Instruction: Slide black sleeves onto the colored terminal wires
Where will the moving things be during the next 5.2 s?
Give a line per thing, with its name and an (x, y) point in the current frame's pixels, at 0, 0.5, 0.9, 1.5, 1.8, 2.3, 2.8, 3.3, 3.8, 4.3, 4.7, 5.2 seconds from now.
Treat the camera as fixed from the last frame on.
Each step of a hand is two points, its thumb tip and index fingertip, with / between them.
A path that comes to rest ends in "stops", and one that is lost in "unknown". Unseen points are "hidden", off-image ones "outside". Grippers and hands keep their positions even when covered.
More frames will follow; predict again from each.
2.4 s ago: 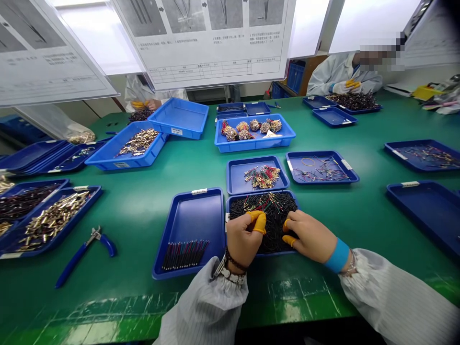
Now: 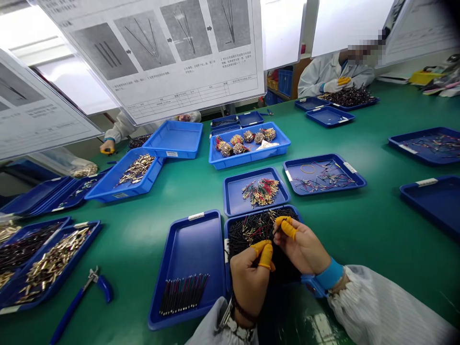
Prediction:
colored terminal wire set: (272, 238) (275, 235) (275, 237) (276, 237) (276, 237) (274, 236) (273, 236) (277, 239) (277, 243) (276, 243) (274, 242) (277, 247)
black sleeve: (277, 229) (282, 221) (282, 223) (282, 224) (280, 225) (277, 227) (277, 226) (281, 226) (278, 235) (278, 236) (275, 239) (279, 245)
left hand: (269, 248)/(274, 252) (271, 249)/(277, 251) (272, 250)/(277, 253) (272, 251)/(277, 254) (272, 251)/(277, 258) (270, 250)/(277, 252) (272, 247)/(277, 246) (277, 252)/(282, 266) (277, 253)/(282, 267) (272, 250)/(277, 258) (272, 251)/(276, 259) (279, 256)/(279, 256)
right hand: (282, 225)/(280, 220) (288, 219)/(287, 213) (287, 219)/(287, 214) (288, 220)/(287, 213) (286, 221)/(285, 215) (282, 225)/(276, 221) (286, 222)/(280, 219) (290, 220)/(285, 216) (281, 227)/(277, 226) (279, 235)/(280, 236) (277, 238)/(276, 237) (278, 236)/(277, 234)

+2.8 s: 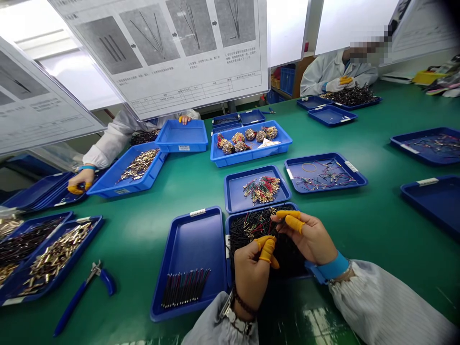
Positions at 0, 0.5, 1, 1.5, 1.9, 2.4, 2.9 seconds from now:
colored terminal wire set: (275, 232) (278, 235) (278, 239) (277, 238) (275, 238) (278, 242) (276, 246)
black sleeve: (278, 222) (282, 222) (279, 231) (279, 232) (276, 235) (280, 240) (278, 246)
left hand: (273, 242)/(278, 242) (278, 248)/(283, 261) (278, 249)/(282, 263) (273, 246)/(278, 254) (273, 246)/(276, 255) (280, 251)/(280, 252) (283, 255)/(281, 273)
right hand: (288, 218)/(281, 215) (292, 216)/(287, 212) (282, 223)/(279, 223) (280, 231)/(282, 232) (279, 233)/(278, 233) (280, 232)/(278, 230) (278, 240)/(275, 236)

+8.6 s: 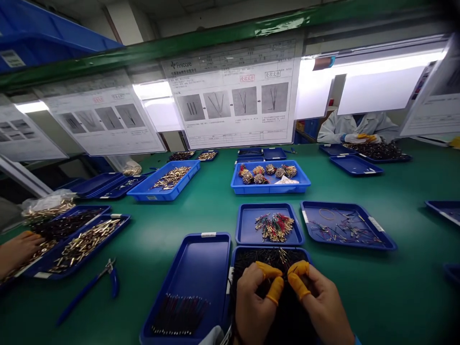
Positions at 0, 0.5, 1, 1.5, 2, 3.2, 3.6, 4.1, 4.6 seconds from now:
colored terminal wire set: (285, 269) (292, 272) (296, 273) (290, 279) (292, 289) (280, 278) (279, 274) (287, 277) (286, 277)
left hand: (279, 281)/(281, 278) (286, 284)/(285, 301) (285, 286)/(279, 314) (287, 292)/(277, 321) (287, 302)/(274, 327) (274, 284)/(271, 311) (277, 289)/(275, 315) stops
right hand: (290, 283)/(289, 276) (304, 269)/(302, 264) (313, 261)/(314, 268) (291, 270)/(293, 273) (297, 274)/(299, 270) (305, 316)/(302, 317) (298, 266)/(295, 266) (303, 262)/(302, 259) (302, 263)/(303, 260)

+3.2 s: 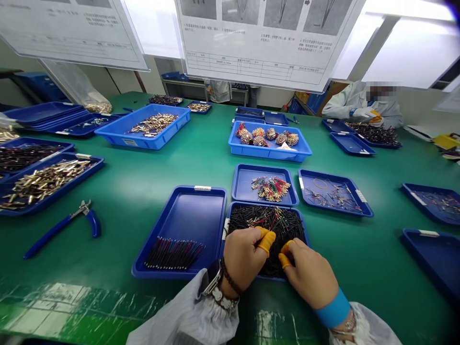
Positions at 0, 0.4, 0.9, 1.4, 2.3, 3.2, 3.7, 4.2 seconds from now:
colored terminal wire set: (277, 230) (277, 226) (283, 230) (284, 229) (284, 231) (280, 230) (283, 226) (288, 233)
black sleeve: hidden (294, 221) (298, 221) (296, 221) (293, 222) (283, 225) (290, 221) (296, 223)
left hand: (271, 235)/(265, 255) (274, 238)/(269, 258) (276, 241)/(271, 260) (275, 240)/(270, 260) (276, 241)/(271, 262) (275, 239)/(271, 258) (276, 234)/(274, 253) (283, 246)/(276, 268)
right hand: (289, 259)/(286, 260) (297, 221)/(293, 221) (304, 217)/(302, 216) (303, 219)/(302, 216) (299, 219)/(298, 217) (288, 225)/(284, 221) (296, 221)/(294, 220) (302, 219)/(300, 216)

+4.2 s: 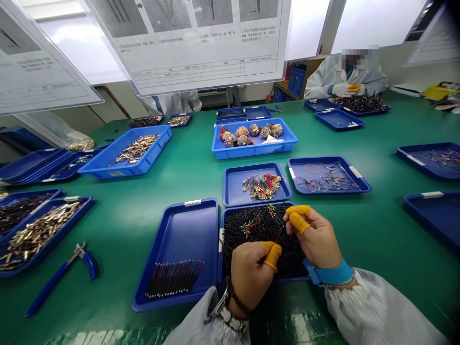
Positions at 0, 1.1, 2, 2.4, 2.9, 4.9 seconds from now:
colored terminal wire set: (280, 233) (276, 241) (275, 244) (278, 246) (273, 245) hidden
black sleeve: (286, 221) hidden (275, 239) (279, 243) (274, 244) hidden
left hand: (278, 248)/(275, 271) (278, 247)/(273, 267) (283, 253)/(271, 270) (281, 253)/(269, 274) (275, 251)/(266, 273) (203, 283)/(198, 247)

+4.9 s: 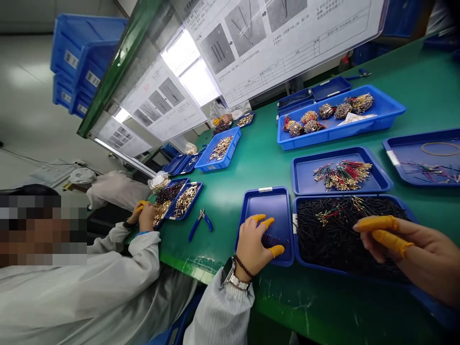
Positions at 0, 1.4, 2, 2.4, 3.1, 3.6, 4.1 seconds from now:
colored terminal wire set: hidden hidden (323, 215) (324, 213) (345, 212) (407, 217) (394, 215)
left hand: (281, 249)/(274, 221) (272, 246)/(263, 215) (315, 217)/(316, 211) (316, 216)/(315, 214) (335, 208)/(332, 206) (383, 226)/(395, 242) (395, 229)/(401, 255)

